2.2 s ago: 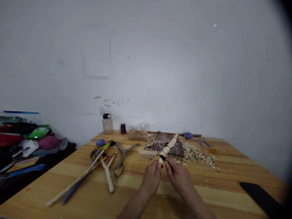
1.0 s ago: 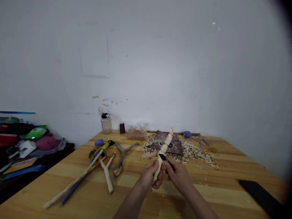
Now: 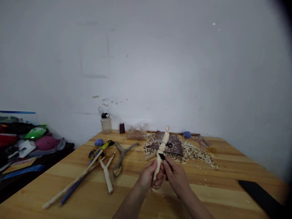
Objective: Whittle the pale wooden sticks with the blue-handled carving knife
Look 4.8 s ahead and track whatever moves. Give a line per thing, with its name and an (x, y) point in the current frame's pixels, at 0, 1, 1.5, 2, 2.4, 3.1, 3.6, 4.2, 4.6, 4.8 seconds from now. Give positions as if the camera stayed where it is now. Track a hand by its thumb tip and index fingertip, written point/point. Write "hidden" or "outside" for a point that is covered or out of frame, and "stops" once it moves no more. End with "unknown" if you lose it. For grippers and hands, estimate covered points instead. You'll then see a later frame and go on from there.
pale carved forked stick: (161, 151) (164, 155) (162, 158) (160, 151) (160, 152) (161, 151) (163, 154) (164, 156) (162, 153) (162, 151)
blue-handled carving knife: (169, 165) (169, 166) (167, 167) (173, 163) (170, 165) (169, 165) (169, 165) (170, 167) (175, 166) (175, 161)
left hand: (157, 160)/(162, 168) (162, 164)/(161, 173) (159, 168)/(159, 170) (159, 160)/(159, 165) (160, 160)/(160, 166) (160, 160)/(161, 167) (161, 163)/(161, 171) (162, 168)/(161, 170) (163, 164)/(161, 167) (162, 163)/(161, 167)
right hand: (164, 162)/(160, 159) (165, 164)/(164, 167) (166, 166)/(164, 164) (168, 161)/(163, 158) (165, 163)/(162, 163) (165, 163)/(161, 158) (166, 165)/(162, 159) (167, 166)/(165, 166) (170, 160)/(165, 160) (171, 159)/(168, 159)

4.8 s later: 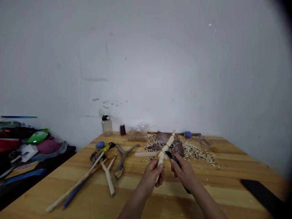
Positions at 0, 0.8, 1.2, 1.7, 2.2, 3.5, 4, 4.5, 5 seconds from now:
blue-handled carving knife: (176, 162) (172, 163) (171, 165) (169, 166) (168, 168) (178, 167) (176, 169) (168, 170) (174, 171)
left hand: (163, 164)/(162, 168) (156, 161)/(160, 165) (158, 162)/(163, 169) (161, 164)/(162, 170) (160, 167)/(160, 166) (163, 164)/(162, 164) unknown
right hand: (171, 160)/(169, 159) (168, 163)/(164, 159) (167, 164)/(164, 163) (166, 165)/(165, 163) (166, 166)/(164, 166) (170, 165)/(164, 160) (171, 168)/(164, 165) (163, 169)/(160, 169) (168, 169)/(162, 165)

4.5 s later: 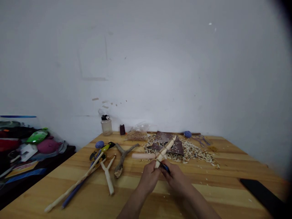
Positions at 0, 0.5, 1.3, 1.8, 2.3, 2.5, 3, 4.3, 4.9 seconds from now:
pale carved forked stick: (160, 155) (159, 156) (159, 156) (156, 152) (159, 154) (158, 155) (159, 155) (159, 153) (153, 148)
blue-handled carving knife: (167, 169) (173, 170) (173, 171) (172, 162) (175, 169) (176, 169) (176, 170) (166, 165) (171, 162)
right hand: (162, 168)/(159, 169) (167, 168)/(162, 165) (169, 169)/(163, 164) (168, 161)/(166, 159) (169, 167)/(165, 163) (169, 168)/(164, 163) (169, 168)/(165, 163) (165, 164)/(162, 160) (167, 161)/(164, 155)

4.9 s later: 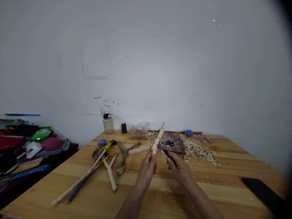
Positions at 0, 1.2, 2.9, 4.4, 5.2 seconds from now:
pale carved forked stick: (155, 147) (164, 156) (163, 150) (163, 151) (165, 154)
blue-handled carving knife: (173, 161) (175, 168) (177, 167) (172, 164) (170, 164)
left hand: (156, 154)/(157, 157) (159, 163)/(159, 163) (160, 159)/(162, 165) (159, 159)/(161, 165) (160, 164)/(159, 159)
right hand: (169, 159)/(166, 153) (168, 163)/(166, 162) (172, 163)/(167, 159) (168, 163)/(167, 165) (166, 163)/(163, 161)

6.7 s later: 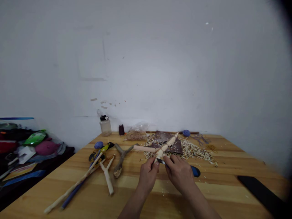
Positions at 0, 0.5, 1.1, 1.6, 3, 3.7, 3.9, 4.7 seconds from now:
blue-handled carving knife: (177, 167) (177, 167) (176, 169) (176, 170) (176, 168) (173, 168) (171, 163) (177, 168)

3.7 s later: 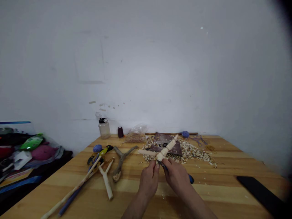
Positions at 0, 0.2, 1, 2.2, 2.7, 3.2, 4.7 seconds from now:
pale carved forked stick: (162, 155) (160, 154) (161, 155) (159, 153) (161, 154) (162, 157) (150, 156)
blue-handled carving knife: (172, 170) (170, 165) (176, 170) (170, 166) (168, 169) (168, 167) (181, 161)
left hand: (158, 165)/(161, 169) (156, 162)/(159, 167) (157, 163)/(158, 170) (156, 161)/(159, 166) (157, 162)/(161, 169) (157, 166)/(157, 161) (147, 155)/(155, 164)
right hand: (165, 166)/(162, 164) (163, 164)/(161, 165) (168, 166)/(164, 162) (166, 165)/(166, 168) (165, 167)/(163, 169) (164, 164)/(160, 166) (172, 157)/(172, 158)

